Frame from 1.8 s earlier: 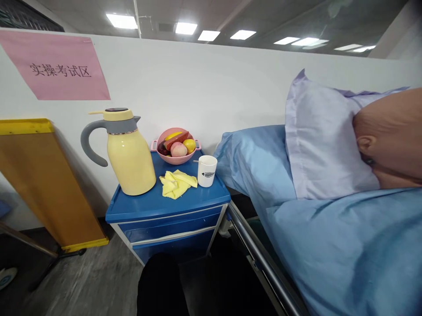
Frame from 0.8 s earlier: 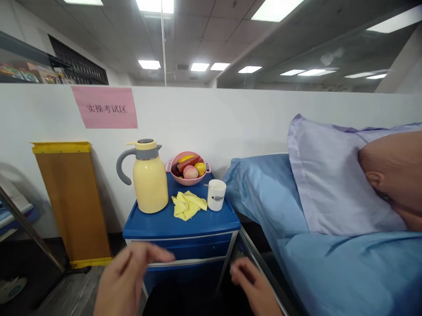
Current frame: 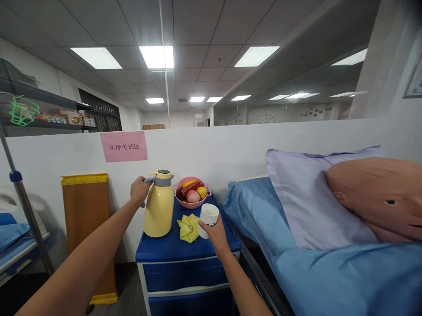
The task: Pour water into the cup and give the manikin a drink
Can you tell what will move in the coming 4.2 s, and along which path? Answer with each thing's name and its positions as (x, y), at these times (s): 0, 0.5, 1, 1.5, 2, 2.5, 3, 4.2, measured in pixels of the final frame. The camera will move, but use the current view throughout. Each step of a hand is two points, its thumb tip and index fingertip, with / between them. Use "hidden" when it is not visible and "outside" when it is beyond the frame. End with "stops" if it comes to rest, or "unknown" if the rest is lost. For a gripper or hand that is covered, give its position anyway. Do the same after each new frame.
yellow thermos jug with gray handle: (160, 207) (152, 224) (144, 241) (139, 261) (137, 264) (137, 265) (136, 273) (159, 209)
white cup with straw: (208, 220) (200, 241) (214, 266) (207, 285) (209, 295) (207, 297) (209, 300) (221, 282)
left hand: (151, 181)/(148, 185) (181, 178)/(172, 182) (195, 199)/(190, 199) (199, 222)/(196, 219) (206, 227)/(199, 216) (203, 227)/(201, 215) (202, 229)/(201, 215) (141, 182)/(138, 189)
right hand: (201, 221)/(209, 212) (191, 253)/(204, 230) (202, 285)/(218, 250) (193, 305)/(213, 267) (194, 315)/(211, 275) outside/(211, 277) outside/(211, 281) (214, 277)/(222, 262)

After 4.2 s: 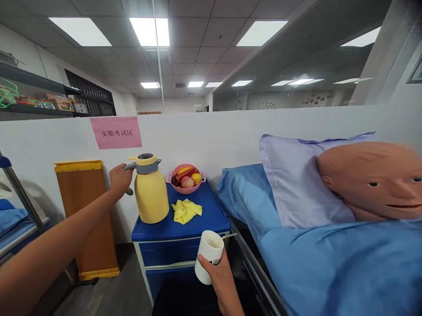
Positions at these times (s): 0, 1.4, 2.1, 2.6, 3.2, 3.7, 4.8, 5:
yellow thermos jug with gray handle: (151, 192) (178, 192) hidden hidden hidden hidden hidden hidden
white cup with straw: (209, 256) outside outside outside outside outside outside outside
yellow cloth: (186, 211) hidden (371, 226) (362, 235) (367, 238) (367, 239) (369, 240) (371, 240)
right hand: (201, 252)/(211, 239) outside outside outside outside outside outside/(420, 240) outside

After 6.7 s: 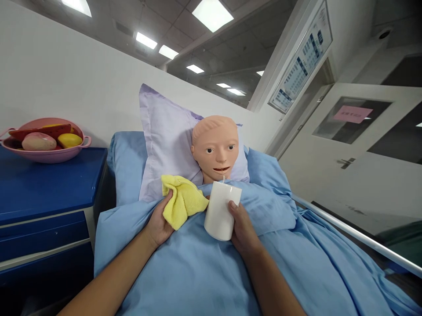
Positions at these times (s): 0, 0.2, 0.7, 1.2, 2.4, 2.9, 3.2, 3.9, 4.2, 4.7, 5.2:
white cup with straw: (222, 211) (222, 211) (222, 211) (222, 211) (224, 210) (226, 209) (225, 209) (224, 214) (235, 212) (247, 212) (248, 209)
yellow cloth: (183, 199) (183, 200) (183, 199) (183, 200) (183, 200) (182, 200) (183, 199) (183, 200) (183, 197) (270, 176) (234, 176)
left hand: (175, 191)/(186, 189) (175, 191)/(186, 189) (175, 191)/(186, 188) (175, 191)/(186, 188) (175, 191)/(185, 189) (174, 191)/(184, 189) (175, 192)/(184, 189) (175, 191)/(186, 190) (175, 186)/(181, 183) (253, 179)/(266, 170) (231, 193)/(240, 185)
right hand: (228, 200)/(215, 193) (228, 200)/(215, 193) (228, 199)/(216, 193) (228, 198)/(217, 193) (230, 197)/(218, 189) (233, 197)/(219, 192) (233, 198)/(220, 190) (224, 207)/(222, 197) (235, 205)/(242, 197) (253, 199)/(253, 194) (255, 198)/(253, 194)

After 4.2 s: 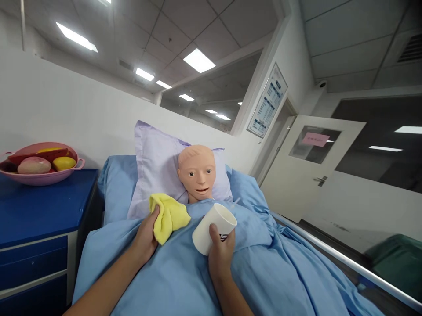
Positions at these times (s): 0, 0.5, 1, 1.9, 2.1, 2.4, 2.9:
white cup with straw: (214, 229) (223, 229) (223, 225) (221, 225) stops
yellow cloth: (169, 216) (235, 196) (211, 196) (206, 200) (221, 202) (208, 195) (220, 197)
left hand: (162, 206)/(168, 204) (223, 199)/(232, 192) (209, 212)/(215, 204) (201, 212)/(206, 205) (214, 206)/(222, 197) (210, 210)/(218, 206) (214, 204)/(224, 199)
right hand: (212, 223)/(220, 215) (226, 216)/(229, 213) (227, 215)/(228, 212) (224, 214)/(227, 210) stops

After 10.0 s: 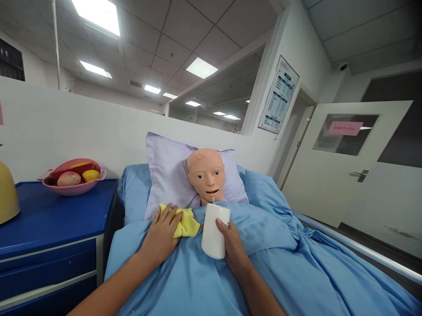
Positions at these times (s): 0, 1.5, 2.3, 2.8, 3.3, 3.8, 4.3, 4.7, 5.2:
white cup with straw: (216, 231) (215, 231) (215, 232) (215, 232) (221, 230) (227, 228) stops
yellow cloth: (183, 222) (185, 213) (185, 213) (185, 212) (203, 180) (223, 191) (227, 178) (209, 199) (220, 194)
left hand: (175, 233)/(184, 214) (184, 210)/(188, 207) (184, 210)/(189, 207) (185, 210)/(188, 207) (200, 191)/(196, 178) (223, 211)/(227, 203) (227, 203)/(233, 195) (204, 209)/(213, 209) (221, 208)/(224, 205)
right hand: (216, 218)/(212, 216) (215, 218)/(211, 214) (215, 218)/(212, 214) (214, 221)/(214, 214) (218, 221)/(223, 216) (225, 217)/(230, 213) stops

